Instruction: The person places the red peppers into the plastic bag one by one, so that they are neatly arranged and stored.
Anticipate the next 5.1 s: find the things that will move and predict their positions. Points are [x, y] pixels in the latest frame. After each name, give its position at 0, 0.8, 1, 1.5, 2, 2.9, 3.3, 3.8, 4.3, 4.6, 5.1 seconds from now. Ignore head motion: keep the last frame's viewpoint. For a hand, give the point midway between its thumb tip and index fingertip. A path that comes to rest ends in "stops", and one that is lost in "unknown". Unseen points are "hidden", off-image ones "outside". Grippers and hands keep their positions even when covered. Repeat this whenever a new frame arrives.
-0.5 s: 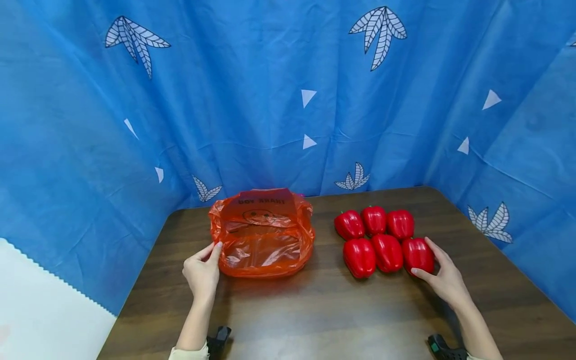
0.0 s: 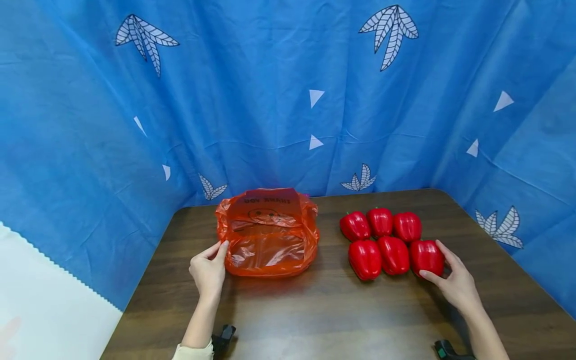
red bell pepper: [427, 259] [387, 217] [362, 210] [302, 197] [267, 202] [246, 217] [245, 226] stops
right hand: [433, 258] [396, 214] [370, 205] [306, 195] [268, 200] [247, 217] [245, 223] [245, 222] [248, 216] [267, 213] [362, 215]

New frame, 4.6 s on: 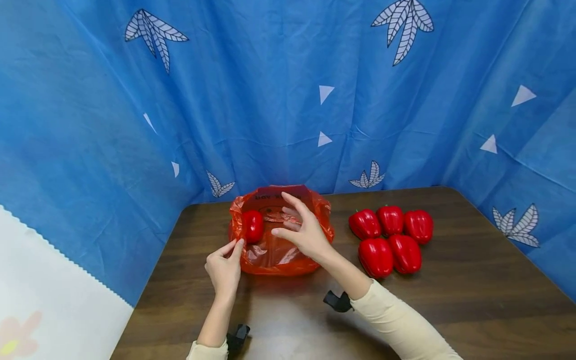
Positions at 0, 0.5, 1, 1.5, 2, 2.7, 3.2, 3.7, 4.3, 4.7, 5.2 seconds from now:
red bell pepper: [405, 254] [405, 254] [405, 254] [405, 254] [407, 256] [406, 255] [407, 254] [408, 237] [359, 204] [306, 191] [278, 204]
right hand: [277, 211] [375, 213] [422, 234] [417, 245] [412, 252] [411, 253] [413, 252] [416, 235] [369, 200] [314, 189] [281, 202]

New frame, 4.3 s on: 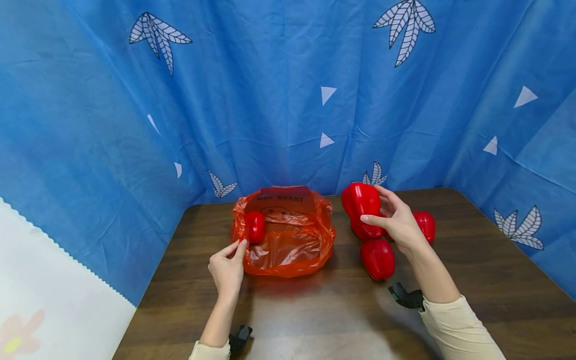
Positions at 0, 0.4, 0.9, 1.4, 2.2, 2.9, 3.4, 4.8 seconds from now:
red bell pepper: [361, 204] [307, 191] [279, 204] [278, 218] [277, 223] stops
right hand: [371, 200] [316, 190] [283, 202] [280, 216] [278, 223] [280, 222] [282, 221] [392, 239]

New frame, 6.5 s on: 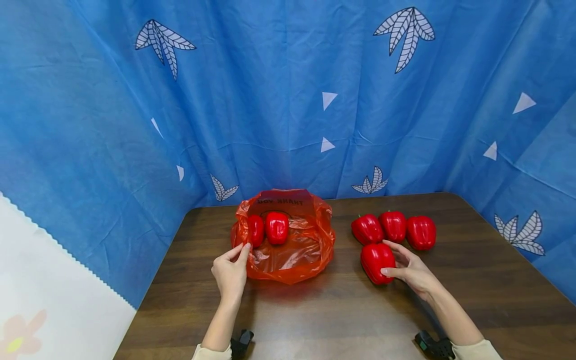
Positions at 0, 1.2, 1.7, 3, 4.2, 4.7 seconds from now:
red bell pepper: [378, 263] [378, 262] [371, 237] [286, 209] [301, 221] [300, 224]
right hand: [384, 256] [385, 253] [378, 229] [293, 202] [306, 215] [305, 219]

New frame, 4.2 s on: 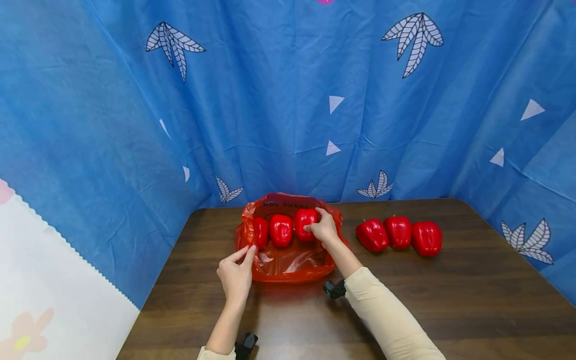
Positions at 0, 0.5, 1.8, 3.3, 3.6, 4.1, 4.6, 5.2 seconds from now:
right hand: [311, 218] [310, 221] [303, 231] [438, 220] [440, 228] [436, 233] stops

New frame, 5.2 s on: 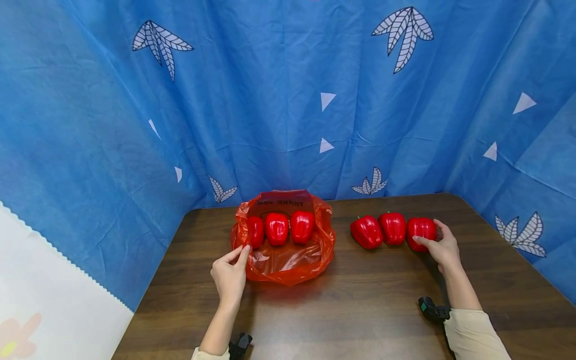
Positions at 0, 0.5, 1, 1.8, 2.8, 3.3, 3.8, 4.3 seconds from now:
red bell pepper: [421, 234] [422, 234] [424, 232] [423, 226] [370, 201] [321, 198] [286, 213] [271, 231]
right hand: [431, 230] [431, 230] [434, 228] [434, 222] [379, 197] [328, 195] [289, 210] [271, 227]

